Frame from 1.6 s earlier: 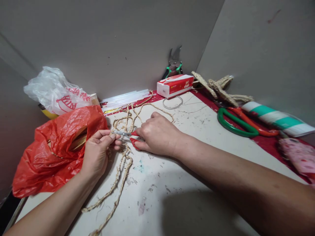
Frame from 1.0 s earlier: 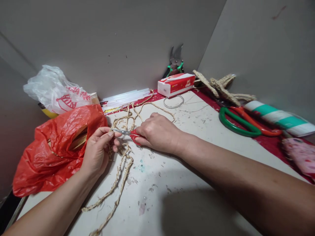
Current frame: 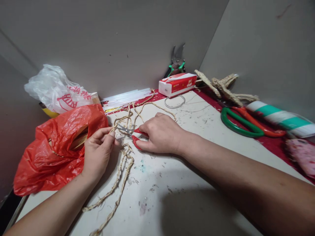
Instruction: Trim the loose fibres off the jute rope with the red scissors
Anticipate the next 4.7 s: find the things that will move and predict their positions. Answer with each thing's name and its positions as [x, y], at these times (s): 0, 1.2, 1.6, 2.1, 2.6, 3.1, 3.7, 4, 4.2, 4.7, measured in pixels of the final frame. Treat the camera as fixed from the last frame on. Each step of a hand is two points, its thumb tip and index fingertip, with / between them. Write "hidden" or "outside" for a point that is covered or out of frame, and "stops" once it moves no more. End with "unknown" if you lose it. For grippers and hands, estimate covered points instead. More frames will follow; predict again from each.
small red-handled scissors: [131, 134] [130, 135] [131, 130] [131, 133] [131, 118] [140, 106] [138, 119] [134, 128] [135, 129] [134, 131]
braided jute rope: [115, 133] [114, 133] [115, 132] [116, 133] [126, 137] [130, 136] [121, 130] [119, 132] stops
left hand: [116, 131]/[115, 130] [115, 132]/[114, 130] [115, 131]/[114, 129] [116, 132]/[116, 130] [128, 142]/[127, 136] [130, 142]/[131, 139] [122, 135]/[122, 131] [120, 134]/[120, 129] stops
right hand: [136, 140]/[146, 139] [135, 141]/[145, 139] [136, 135]/[144, 137] [136, 139]/[145, 139] [128, 129]/[134, 136] [140, 117]/[144, 125] [141, 127]/[152, 130] [139, 135]/[149, 134] [140, 137]/[149, 135] [139, 138]/[150, 138]

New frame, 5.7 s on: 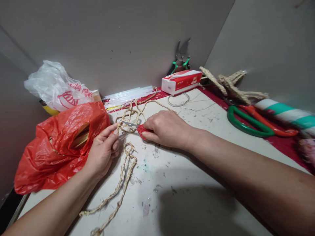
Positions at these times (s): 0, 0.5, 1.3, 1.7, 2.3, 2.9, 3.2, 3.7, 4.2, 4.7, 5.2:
left hand: [121, 131]/[120, 125] [119, 130]/[118, 129] [118, 130]/[118, 132] [118, 131]/[117, 131] [120, 131]/[118, 130] stops
right hand: [142, 132]/[150, 135] [142, 132]/[149, 132] [143, 132]/[148, 128] [142, 134]/[148, 131] [141, 136]/[147, 133] [140, 137]/[148, 137] [139, 134]/[148, 136] [138, 138]/[147, 135] [140, 132]/[148, 134] [139, 135]/[148, 135] [139, 138]/[148, 135]

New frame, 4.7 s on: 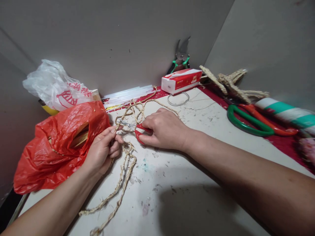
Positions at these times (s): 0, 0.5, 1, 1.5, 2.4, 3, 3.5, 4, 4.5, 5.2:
small red-handled scissors: [134, 129] [134, 131] [134, 131] [134, 131] [159, 84] [209, 54] [156, 85] [140, 104] [145, 101] [141, 104]
braided jute rope: [119, 129] [118, 130] [118, 129] [119, 131] [133, 131] [118, 99] [132, 127] [135, 135] [139, 135] [137, 132]
left hand: [118, 131]/[120, 130] [118, 131]/[119, 129] [119, 131]/[119, 128] [121, 132]/[120, 130] [134, 147]/[139, 152] [59, 133]/[64, 127] [118, 153]/[119, 119] [139, 142]/[141, 140] [140, 142]/[137, 150] [136, 137]/[137, 139]
right hand: [139, 134]/[147, 134] [138, 137]/[148, 135] [139, 135]/[147, 137] [137, 138]/[146, 135] [148, 91]/[156, 104] [194, 58]/[196, 73] [143, 92]/[152, 104] [136, 113]/[149, 121] stops

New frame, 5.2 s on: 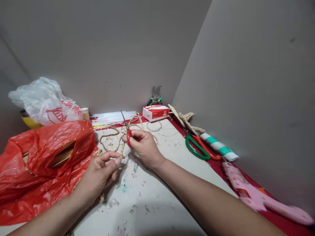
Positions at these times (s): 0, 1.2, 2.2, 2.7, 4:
small red-handled scissors: [127, 130] [123, 136] [124, 148] [124, 151] [122, 147]
braided jute rope: [122, 153] [114, 148] [108, 149] [108, 150] [106, 145]
left hand: [121, 157]/[121, 159] [115, 153]/[115, 151] [110, 150]/[111, 146] [111, 151]/[111, 148] [107, 148]/[107, 147]
right hand: [123, 138]/[131, 144] [126, 145]/[133, 146] [128, 154]/[135, 152] [127, 156]/[136, 154] [127, 152]/[132, 150]

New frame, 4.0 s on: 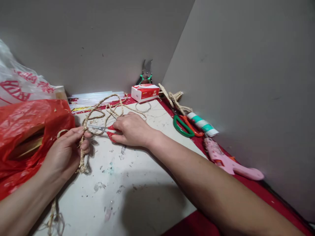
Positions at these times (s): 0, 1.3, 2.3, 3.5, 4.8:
braided jute rope: [85, 130] [84, 133] [87, 133] [87, 133] [88, 135]

